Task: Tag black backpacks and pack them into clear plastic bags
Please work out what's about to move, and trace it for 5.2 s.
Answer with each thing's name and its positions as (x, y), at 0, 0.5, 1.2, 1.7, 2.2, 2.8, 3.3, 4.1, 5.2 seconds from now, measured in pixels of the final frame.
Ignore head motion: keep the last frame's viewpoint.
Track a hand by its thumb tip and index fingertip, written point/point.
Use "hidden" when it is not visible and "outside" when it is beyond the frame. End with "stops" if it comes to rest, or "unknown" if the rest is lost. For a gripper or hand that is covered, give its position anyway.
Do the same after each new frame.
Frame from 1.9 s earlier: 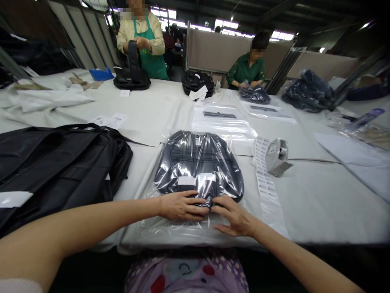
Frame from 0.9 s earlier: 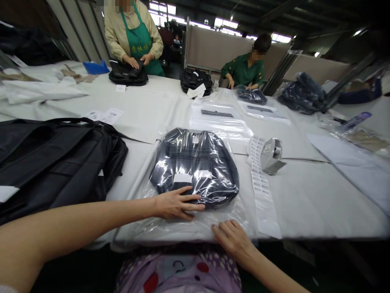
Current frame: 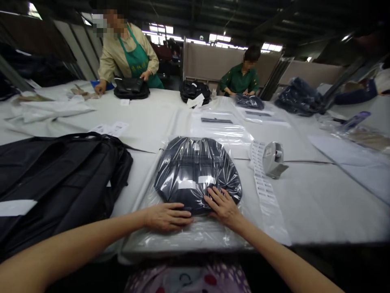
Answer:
left hand: (177, 227)/(188, 230) (173, 231)/(191, 230) (184, 230)/(189, 226) (184, 229)/(188, 227) (187, 238)/(193, 225) (189, 220)/(201, 213) (191, 217)/(202, 213) (183, 220)/(185, 223) (188, 188)/(181, 190)
right hand: (209, 212)/(204, 198) (212, 224)/(209, 202) (220, 233)/(221, 230) (223, 228)/(215, 225) (220, 223)/(215, 223) (216, 228)/(216, 227) (219, 220)/(210, 217) (218, 215)/(211, 208) (211, 189)/(213, 198)

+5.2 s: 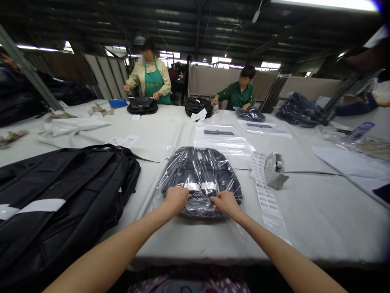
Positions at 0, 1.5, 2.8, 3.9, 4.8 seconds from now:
left hand: (192, 196)/(185, 198) (200, 205)/(214, 208) (199, 207)/(212, 210) (158, 212)/(163, 211) (209, 230)/(213, 209)
right hand: (213, 198)/(215, 206) (220, 189)/(218, 197) (221, 198)/(219, 200) (203, 199)/(206, 204) (208, 188)/(206, 192)

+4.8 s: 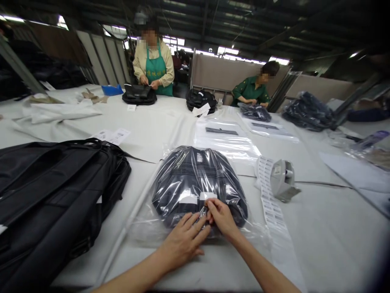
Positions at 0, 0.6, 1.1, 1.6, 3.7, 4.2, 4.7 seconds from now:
piece of clear tape: hidden hidden hidden hidden (296, 208) (243, 238) hidden
left hand: (206, 254)/(213, 229) (201, 238)/(213, 229) (199, 234)/(214, 228) (203, 236)/(214, 228) unknown
right hand: (208, 201)/(205, 204) (232, 223)/(225, 221) (254, 223)/(249, 224) (284, 211)/(281, 203) (301, 206)/(301, 211) (248, 240)/(245, 254) unknown

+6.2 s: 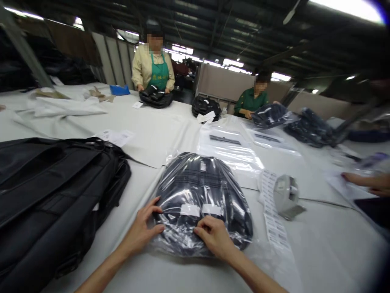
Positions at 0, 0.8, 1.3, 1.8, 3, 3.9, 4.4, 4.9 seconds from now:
black backpack in clear plastic bag: (202, 203) hidden hidden (203, 203) (217, 210) (195, 202) (185, 199) (172, 194)
piece of clear tape: hidden (293, 199) (297, 219) hidden (165, 198) hidden hidden hidden
right hand: (193, 231)/(195, 236) (298, 193)/(298, 196) (298, 212)/(297, 217) unknown

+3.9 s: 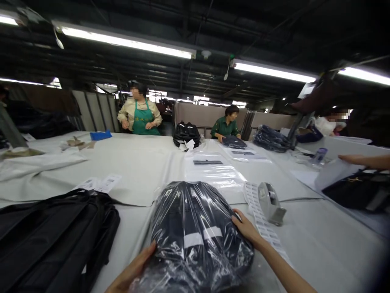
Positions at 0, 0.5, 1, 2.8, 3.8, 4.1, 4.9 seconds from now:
black backpack in clear plastic bag: (196, 236) (191, 244) (190, 251) stops
strip of barcode labels: (262, 221) (262, 221) (262, 221) (262, 221) (262, 211) stops
small barcode sticker: hidden hidden hidden hidden hidden (276, 236) (241, 223)
left hand: (157, 238)/(167, 251) (238, 194)/(233, 202) (188, 246)/(185, 228) (236, 244)/(229, 238) (276, 242)/(276, 238) (273, 239)/(276, 241) (300, 264)/(280, 234)

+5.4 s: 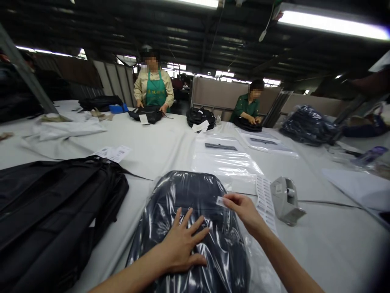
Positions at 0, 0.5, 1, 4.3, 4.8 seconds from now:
black backpack with white strap bands: (55, 220) (55, 220) (55, 220) (55, 220) (47, 229)
small barcode sticker: (221, 201) (191, 194) (189, 196) hidden hidden
left hand: (207, 260)/(211, 226) (206, 263)/(209, 229) (195, 217)/(193, 196) outside unknown
right hand: (224, 200)/(223, 200) (191, 193)/(192, 194) (193, 196)/(193, 195) unknown

